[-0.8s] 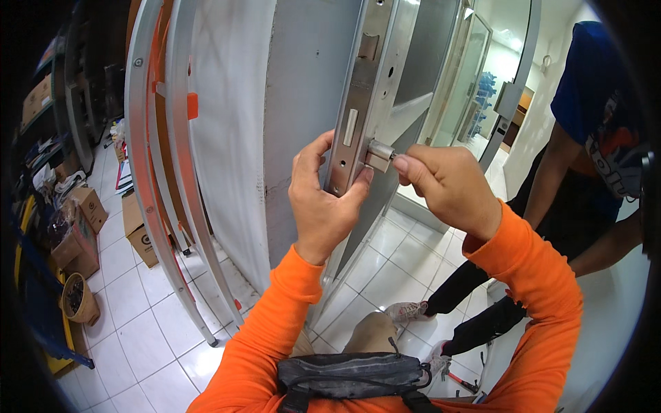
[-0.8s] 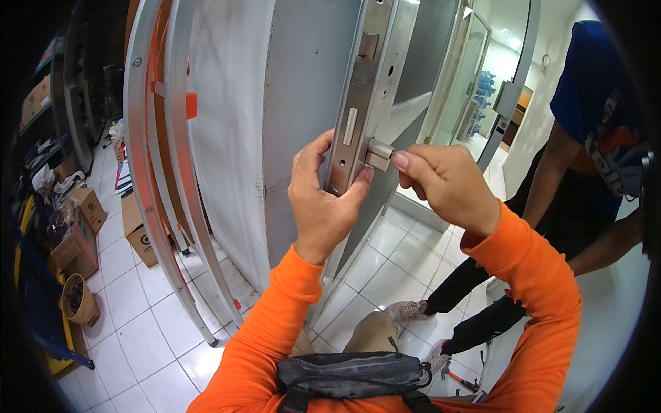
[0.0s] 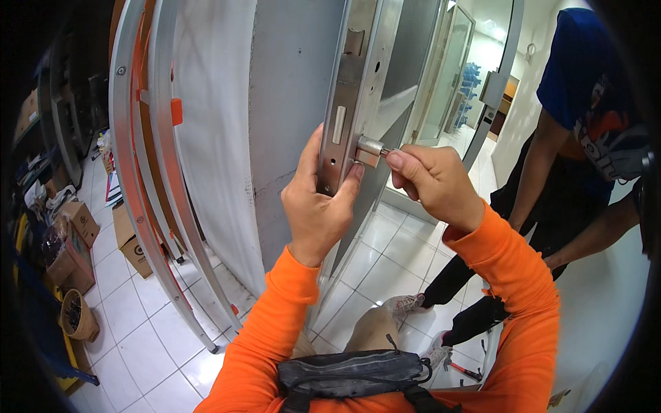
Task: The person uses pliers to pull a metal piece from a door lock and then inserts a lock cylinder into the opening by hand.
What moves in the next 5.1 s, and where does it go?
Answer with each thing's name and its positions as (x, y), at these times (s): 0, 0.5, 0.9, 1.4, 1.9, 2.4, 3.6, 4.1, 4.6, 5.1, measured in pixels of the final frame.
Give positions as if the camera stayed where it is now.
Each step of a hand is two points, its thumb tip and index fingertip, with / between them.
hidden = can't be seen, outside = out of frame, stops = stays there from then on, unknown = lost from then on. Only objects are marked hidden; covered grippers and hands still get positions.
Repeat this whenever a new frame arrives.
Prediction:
metal lock cylinder with key: (371, 151) (340, 140) (341, 142) (343, 141) (343, 140) (353, 144) (376, 152) (374, 153) (378, 153) (382, 155)
aluminium door with mortise lock: (386, 116) (367, 113) (366, 112) (367, 110) (366, 109) (374, 110) (400, 115) stops
left hand: (352, 168)/(321, 125) (327, 156)/(301, 121) (329, 158)/(301, 123) (331, 157)/(310, 128) (331, 159)/(305, 123) (338, 163)/(319, 155) (363, 168)/(337, 129) (365, 166)/(344, 139) (365, 166)/(349, 144) (366, 168)/(345, 140)
right hand: (392, 156)/(400, 183) (375, 143)/(379, 165) (364, 143)/(377, 153) (370, 144)/(382, 155) (358, 145)/(371, 162) (371, 143)/(381, 169) (398, 156)/(406, 182) (394, 166)/(416, 164) (401, 169)/(423, 175) (406, 166)/(429, 164)

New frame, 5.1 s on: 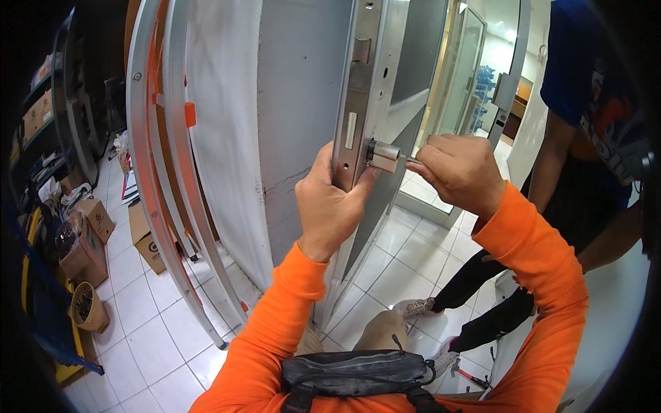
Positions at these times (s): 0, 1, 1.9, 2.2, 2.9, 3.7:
metal lock cylinder with key: (384, 156) (401, 162) (361, 245) (304, 236) (334, 210) (343, 119)
left hand: (370, 169)/(349, 142) (382, 173)/(353, 142) (382, 241)/(390, 245) (336, 228)/(331, 226) (363, 204)/(335, 185) (372, 114)/(342, 108)
right hand: (408, 167)/(431, 165) (424, 177)/(450, 178) (396, 267)/(405, 260) (434, 172)/(441, 140) (363, 4)/outside outside

